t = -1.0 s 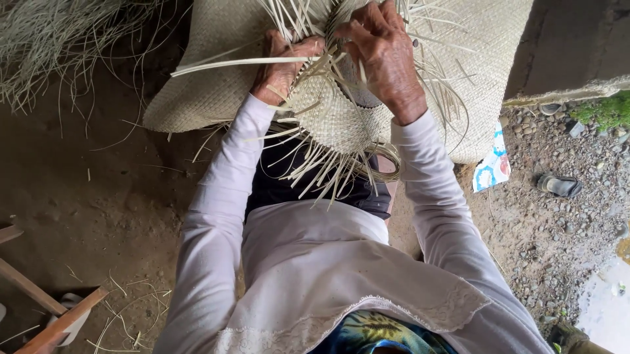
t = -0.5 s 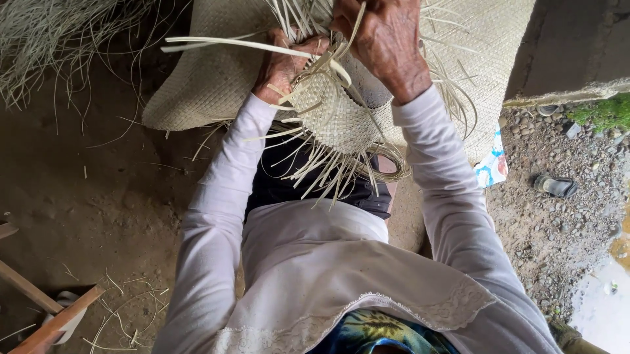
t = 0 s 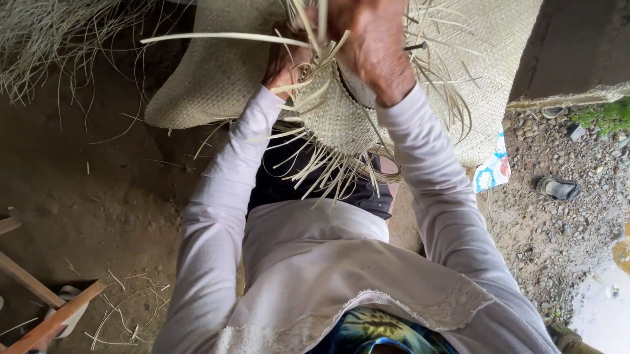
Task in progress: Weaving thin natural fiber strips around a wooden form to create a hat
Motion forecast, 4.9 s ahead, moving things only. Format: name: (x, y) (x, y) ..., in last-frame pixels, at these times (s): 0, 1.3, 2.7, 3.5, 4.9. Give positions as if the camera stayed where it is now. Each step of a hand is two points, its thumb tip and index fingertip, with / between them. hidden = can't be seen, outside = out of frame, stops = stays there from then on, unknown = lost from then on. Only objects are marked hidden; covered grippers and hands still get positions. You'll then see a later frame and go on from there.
partly woven straw hat on wooden form: (356, 88) (360, 75) (388, 77) (395, 82) (389, 104)
bundle of loose fiber strips: (384, 169) (384, 169) (384, 169) (384, 169) (290, 112)
left hand: (319, 44)/(314, 56) (246, 54)/(281, 72) (345, 78)/(345, 64) (350, 70)/(341, 86) (313, 131)/(322, 119)

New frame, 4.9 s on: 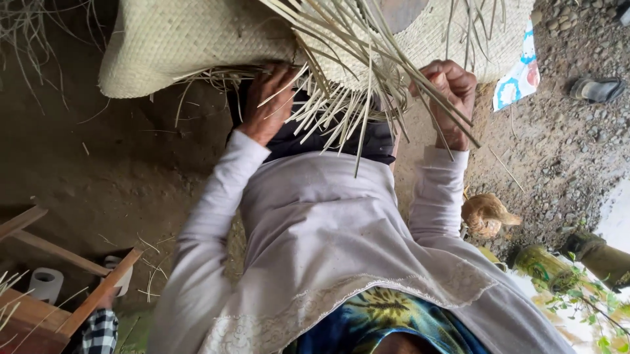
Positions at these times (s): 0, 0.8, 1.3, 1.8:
bundle of loose fiber strips: (251, 75) (293, 131) (312, 124) (322, 122)
left hand: (290, 90)/(298, 74) (335, 132)/(336, 119) (293, 127)/(303, 115) (312, 129)/(288, 130)
right hand: (437, 77)/(425, 77) (477, 92)/(476, 91) (444, 97)/(443, 92) (403, 131)/(402, 122)

